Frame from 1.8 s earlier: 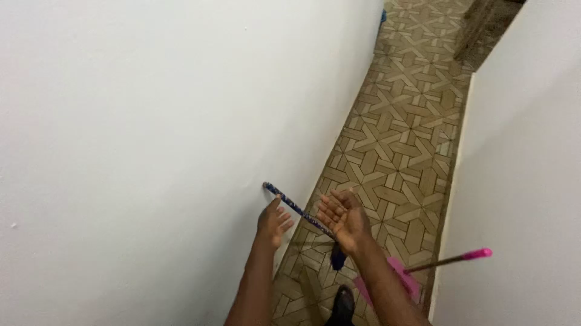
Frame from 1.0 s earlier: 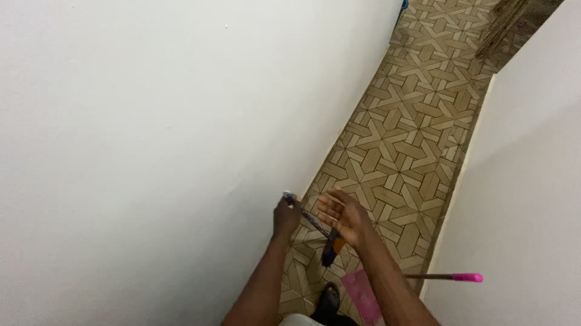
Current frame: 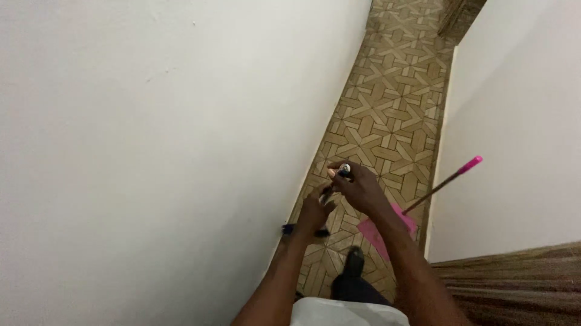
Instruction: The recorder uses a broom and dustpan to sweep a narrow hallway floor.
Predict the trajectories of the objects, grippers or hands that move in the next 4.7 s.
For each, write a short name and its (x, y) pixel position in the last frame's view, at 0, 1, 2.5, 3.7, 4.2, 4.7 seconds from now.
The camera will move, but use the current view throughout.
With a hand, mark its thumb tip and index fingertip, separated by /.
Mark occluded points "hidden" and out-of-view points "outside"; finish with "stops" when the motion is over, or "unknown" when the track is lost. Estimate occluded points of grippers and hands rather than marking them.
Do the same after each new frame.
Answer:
blue broom with patterned handle: (326, 195) outside outside outside outside outside
left hand: (339, 199)/(332, 181) outside outside outside outside outside
right hand: (329, 171)/(330, 168) outside outside outside outside outside

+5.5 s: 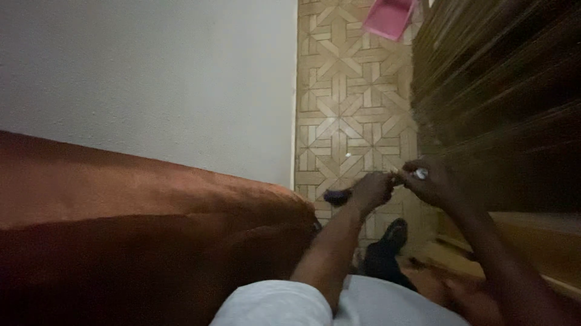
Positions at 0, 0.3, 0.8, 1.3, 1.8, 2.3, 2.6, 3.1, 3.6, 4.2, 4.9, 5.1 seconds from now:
blue broom with patterned handle: (392, 180) (395, 186) (394, 187) (375, 199) (495, 226) (538, 226) (519, 222) (510, 206) (485, 144) (470, 114) (452, 122) (508, 104)
left hand: (388, 191)/(394, 188) (388, 200)/(385, 197) (392, 193)/(391, 191) (416, 207)/(414, 206) (482, 231)/(480, 230) (521, 230)/(524, 228) (497, 231)/(499, 228) (493, 213)/(490, 211) (518, 170)/(505, 171) (502, 124)/(499, 125) (500, 117)/(498, 112) (490, 125)/(487, 123)
right hand: (400, 174)/(407, 170) (393, 172)/(398, 183) (410, 178)/(407, 186) (438, 195)/(437, 205) (505, 211)/(507, 228) (564, 220)/(559, 232) (541, 211)/(536, 217) (532, 195)/(533, 212) (544, 161)/(542, 176) (541, 94)/(533, 108) (533, 73)/(528, 93) (520, 77)/(526, 97)

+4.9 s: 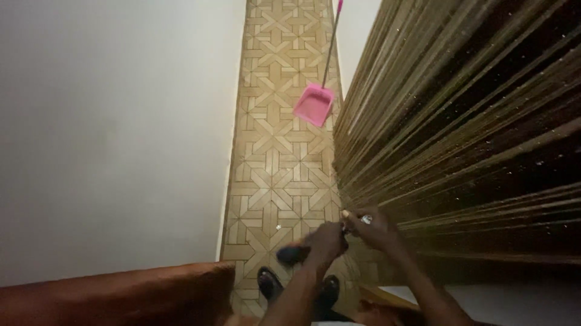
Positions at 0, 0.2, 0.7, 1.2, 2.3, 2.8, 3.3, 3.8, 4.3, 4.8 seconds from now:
blue broom with patterned handle: (300, 249) (340, 233) (317, 219) (235, 233) (191, 256) (190, 222) (196, 199) (175, 202) (182, 163) (182, 210)
left hand: (342, 241)/(342, 236) (338, 247)/(336, 245) (317, 231)/(313, 232) (276, 215)/(275, 217) (220, 225)/(217, 231) (227, 205)/(227, 202) (229, 187)/(229, 189) (212, 193)/(212, 193) (216, 174)/(217, 173) (219, 199)/(218, 198)
right hand: (343, 213)/(347, 227) (332, 219)/(343, 232) (312, 197)/(320, 210) (255, 191)/(266, 201) (211, 217)/(217, 207) (214, 196)/(223, 190) (224, 182)/(236, 176) (218, 186)/(230, 187) (217, 172)/(227, 170) (221, 180)/(232, 182)

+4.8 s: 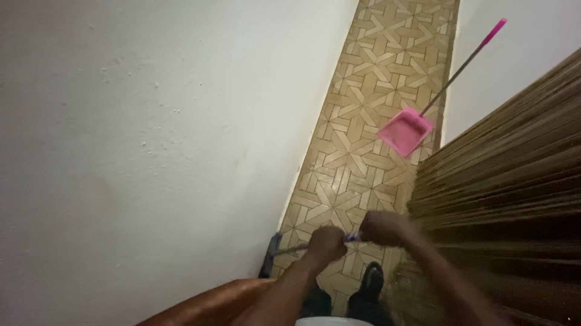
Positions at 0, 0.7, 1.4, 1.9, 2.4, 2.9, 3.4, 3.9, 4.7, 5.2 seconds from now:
blue broom with patterned handle: (300, 247) (275, 269) (284, 251) (309, 215) (325, 183) (347, 197) (369, 218) (367, 185) (348, 187) (355, 190)
left hand: (338, 248)/(336, 245) (326, 258)/(324, 254) (338, 241)/(336, 239) (345, 221)/(345, 220) (354, 195)/(357, 196) (380, 197)/(378, 198) (397, 205)/(399, 199) (389, 184)/(391, 180) (370, 187)/(372, 184) (351, 194)/(352, 196)
right hand: (360, 235)/(370, 241) (353, 243)/(362, 245) (362, 231)/(368, 232) (368, 226)/(376, 229) (378, 198)/(383, 201) (413, 184)/(416, 184) (429, 182)/(434, 182) (420, 171)/(419, 171) (399, 168)/(398, 167) (367, 176)/(370, 180)

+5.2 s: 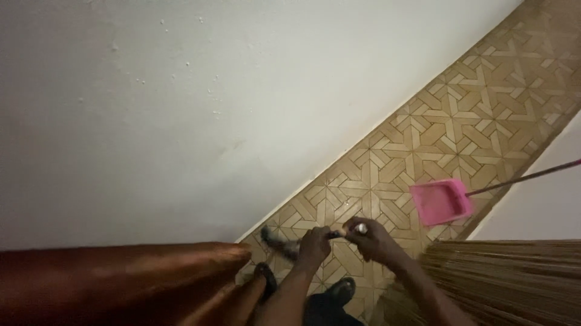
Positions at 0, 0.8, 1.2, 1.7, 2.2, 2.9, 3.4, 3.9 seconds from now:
blue broom with patterned handle: (330, 235) (325, 224) (354, 231) (343, 233) (379, 203) (363, 275) outside outside
left hand: (327, 235)/(328, 237) (355, 226)/(356, 223) (349, 239)/(349, 235) (375, 227)/(374, 223) (394, 227)/(395, 227) (363, 312)/(369, 313) outside outside
right hand: (344, 232)/(346, 237) (372, 212)/(375, 230) (370, 207)/(372, 226) (404, 197)/(402, 213) (429, 234)/(419, 240) outside outside outside

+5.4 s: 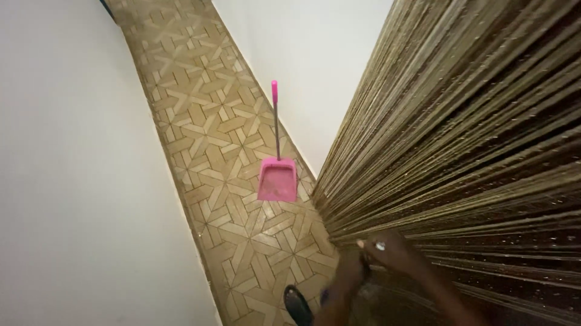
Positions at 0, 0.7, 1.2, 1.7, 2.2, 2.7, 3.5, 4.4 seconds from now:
blue broom with patterned handle: (367, 257) (314, 235) (338, 216) (277, 216) (242, 212) (251, 205) (280, 170) (219, 277)
left hand: (363, 250)/(362, 249) (346, 215)/(350, 225) (341, 217)/(344, 220) (309, 203)/(309, 196) (272, 194)/(274, 191) (272, 175)/(274, 174) (287, 179)/(288, 181) (230, 236)/(232, 243)
right hand: (361, 244)/(373, 256) (337, 209)/(347, 217) (330, 204)/(340, 208) (296, 184)/(307, 193) (260, 182)/(267, 187) (257, 158)/(269, 165) (259, 156)/(275, 161) (230, 229)/(231, 227)

